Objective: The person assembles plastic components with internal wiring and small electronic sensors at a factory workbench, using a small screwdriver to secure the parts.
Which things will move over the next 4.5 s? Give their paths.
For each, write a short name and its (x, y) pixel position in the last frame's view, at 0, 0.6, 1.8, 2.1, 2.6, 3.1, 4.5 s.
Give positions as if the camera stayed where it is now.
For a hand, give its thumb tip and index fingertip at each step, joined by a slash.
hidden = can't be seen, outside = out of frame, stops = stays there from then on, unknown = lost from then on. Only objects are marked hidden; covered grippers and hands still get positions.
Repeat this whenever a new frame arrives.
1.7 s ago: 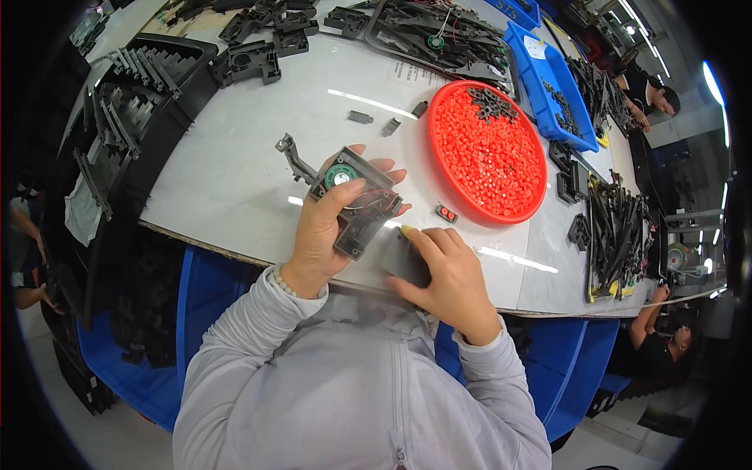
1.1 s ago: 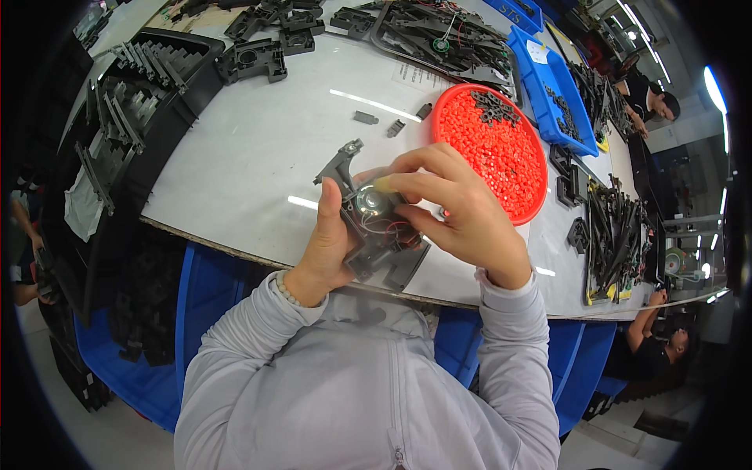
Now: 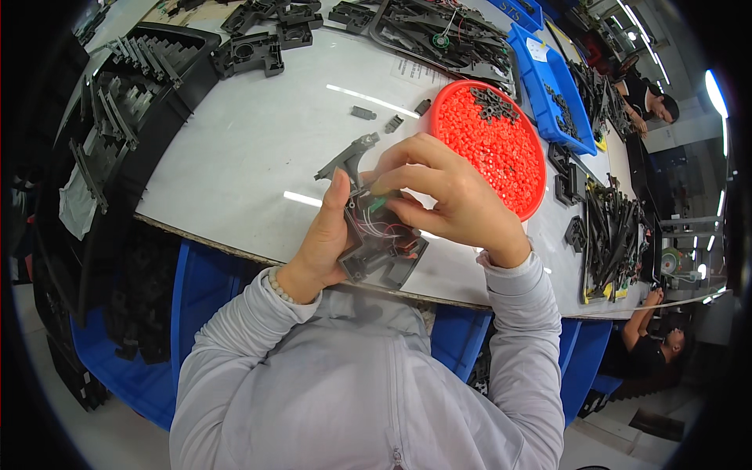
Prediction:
gray housing assembly with green speaker: (372, 219) (372, 217) (364, 214) (346, 196) (330, 193) (327, 196) (322, 190)
gray plastic housing cover: (399, 263) (399, 263) (399, 263) (399, 263) (424, 232) (374, 217) (364, 199)
left hand: (324, 164)/(403, 180) (326, 157)/(400, 174) (330, 164)/(392, 176) (273, 158)/(358, 144) (235, 184)/(331, 136) (278, 210)/(363, 157) (282, 192)/(353, 153)
right hand: (394, 199)/(384, 183) (403, 208)/(392, 184) (380, 196)/(372, 188) (424, 224)/(433, 194) (421, 245)/(434, 194) (382, 239)/(383, 181) (368, 266)/(407, 170)

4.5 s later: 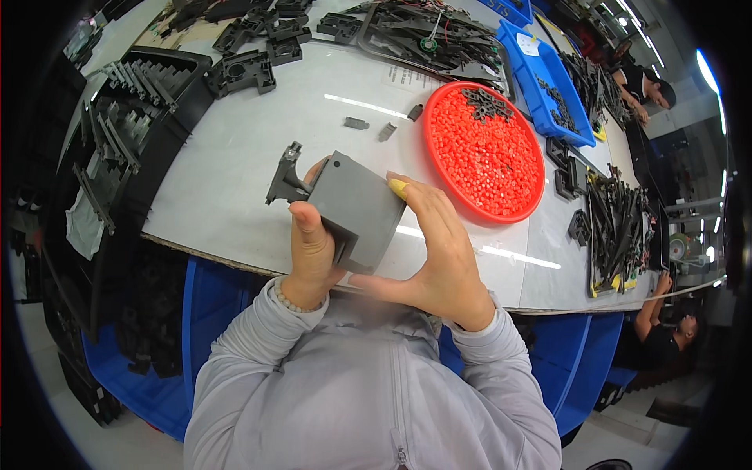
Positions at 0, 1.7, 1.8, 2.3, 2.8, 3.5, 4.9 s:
gray housing assembly with green speaker: (317, 202) (304, 184) (296, 185) (338, 166) (125, 196) (94, 196) hidden
gray plastic housing cover: (356, 209) (340, 196) (336, 196) (355, 185) (147, 202) (92, 196) hidden
left hand: (278, 207)/(346, 164) (312, 175)/(334, 142) (310, 181)/(331, 135) (322, 172)/(347, 143) (115, 214)/(132, 162) (85, 179)/(91, 161) (252, 95)/(251, 55)
right hand: (366, 273)/(397, 178) (346, 258)/(384, 172) (359, 228)/(376, 170) (368, 203)/(375, 164) (356, 252)/(364, 186) (420, 210)/(426, 168) outside

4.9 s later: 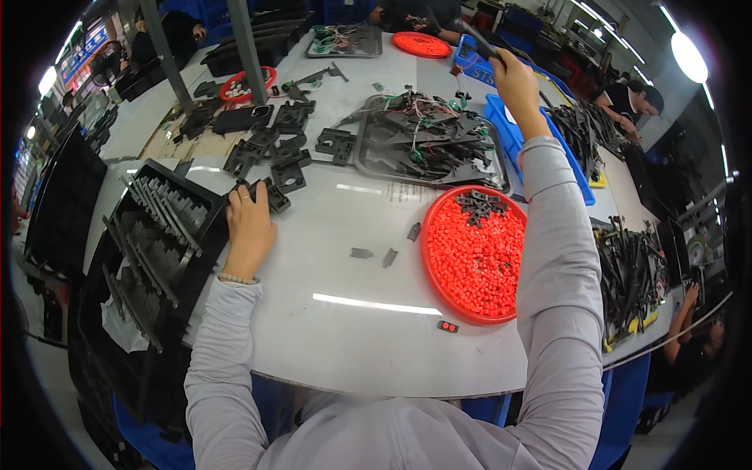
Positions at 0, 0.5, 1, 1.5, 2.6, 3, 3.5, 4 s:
gray housing with round opening: (264, 196) (294, 231) (332, 313) (342, 324) (370, 332) (386, 343) (369, 339) (373, 349)
long gray bracket with wired speaker: (483, 45) (501, 74) (387, 294) (390, 313) (386, 312) (391, 322) (364, 307) (365, 309)
left hand: (267, 220)/(260, 182) (292, 251)/(267, 203) (347, 335)/(315, 264) (359, 341)/(341, 272) (390, 348)/(387, 283) (402, 358)/(402, 321) (376, 344)/(378, 283) (367, 351)/(384, 286)
right hand: (494, 60)/(494, 54) (516, 97)/(494, 94) (400, 315)/(391, 298) (403, 334)/(401, 317) (408, 329)/(407, 312) (419, 334)/(416, 322) (464, 343)/(467, 325) (449, 337)/(445, 325)

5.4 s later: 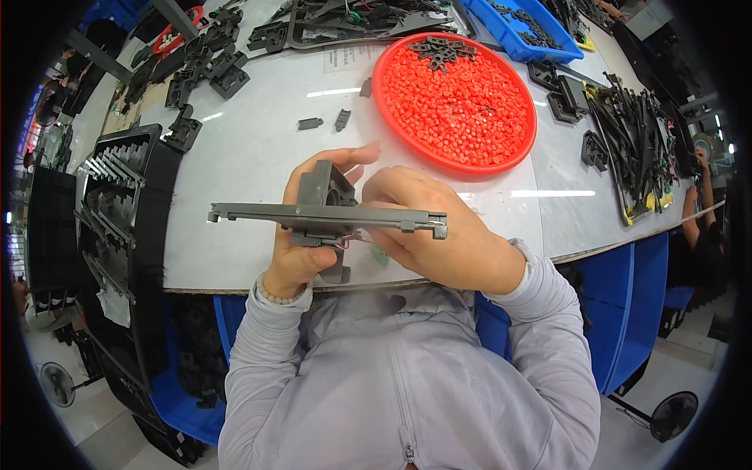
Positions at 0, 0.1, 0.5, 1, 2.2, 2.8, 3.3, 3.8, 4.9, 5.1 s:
gray housing with round opening: (325, 209) (320, 203) (318, 204) (320, 199) (318, 204) (321, 207) (325, 206) (290, 187) (294, 192) (297, 193)
long gray bracket with wired speaker: (325, 217) (318, 208) (281, 163) (314, 200) (310, 216) (317, 226) (328, 233) (227, 152) (240, 162) (238, 168)
small gray insert with two red buttons: hidden hidden (347, 201) (354, 210) hidden (347, 211) (343, 206) (334, 191) stops
left hand: (329, 262)/(338, 142) (320, 257)/(333, 137) (258, 221)/(316, 122) (320, 250)/(331, 133) (314, 268)/(325, 141) (305, 285)/(331, 141) (334, 280)/(329, 141) (214, 215)/(292, 114) (289, 192)/(284, 126) (289, 199)/(288, 127)
right hand: (384, 235)/(371, 222) (379, 228)/(368, 215) (375, 218)/(362, 206) (387, 220)/(377, 211) (386, 226)/(375, 215) (386, 235)/(373, 215) (381, 229)/(368, 211) (370, 215)/(362, 178) (375, 212)/(368, 189) (380, 205)/(373, 183)

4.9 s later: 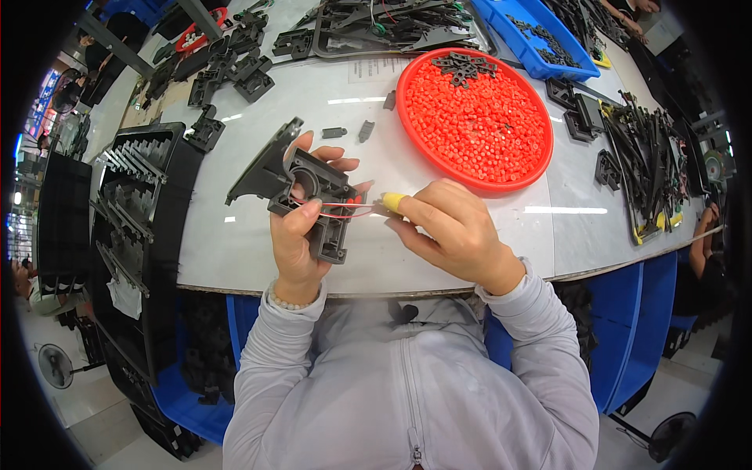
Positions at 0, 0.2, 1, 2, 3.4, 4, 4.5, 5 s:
gray housing with round opening: (318, 201) (321, 202) (330, 203) (335, 207) (328, 225) (328, 227) (333, 232) (315, 219)
long gray bracket with wired speaker: (266, 168) (264, 174) (273, 191) (286, 206) (277, 267) (278, 276) (283, 280) (252, 248)
left hand: (314, 201)/(309, 135) (314, 208)/(314, 137) (333, 214)/(317, 133) (349, 211)/(331, 138) (351, 243)/(329, 156) (347, 251)/(319, 165) (355, 252)/(329, 172) (327, 234)/(306, 153)
right hand: (396, 224)/(391, 202) (401, 218)/(396, 196) (393, 216)/(391, 195) (393, 214)/(389, 194) (382, 231)/(390, 209) (386, 235)/(393, 212) (388, 237)/(398, 219) (425, 233)/(425, 192)

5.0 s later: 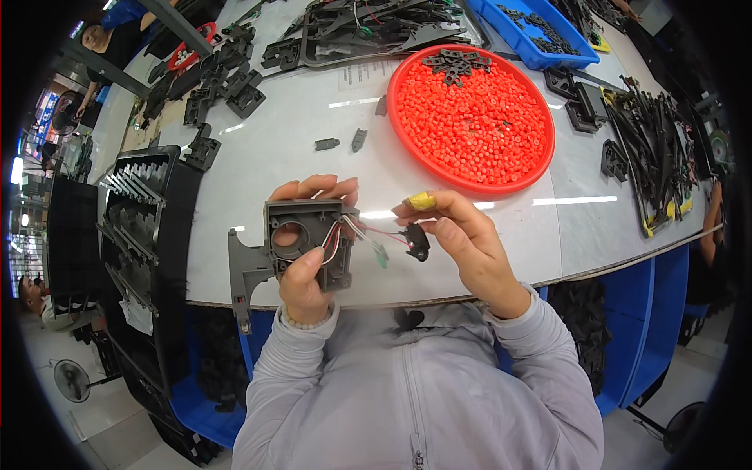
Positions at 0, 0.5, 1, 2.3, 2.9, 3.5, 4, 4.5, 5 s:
gray housing with round opening: (307, 240) (313, 239) (317, 232) (346, 238) (328, 211) (324, 210) (323, 211) (327, 212) (328, 219)
long gray bracket with wired speaker: (247, 273) (258, 272) (258, 252) (297, 218) (271, 203) (287, 207) (274, 203) stops
left hand: (319, 254)/(294, 173) (325, 247)/(296, 174) (289, 264)/(308, 172) (287, 250)/(358, 186) (305, 189)/(324, 165) (317, 194)/(322, 169) (310, 189)/(327, 168) (311, 190)/(332, 172) (312, 194)/(332, 176)
right hand: (419, 247)/(418, 204) (387, 264)/(397, 240) (369, 311)/(338, 288) (356, 228)/(346, 203) (390, 207)/(387, 188) (352, 230)/(343, 222) (359, 239)/(344, 231) (370, 244)/(358, 237) (381, 244)/(357, 238)

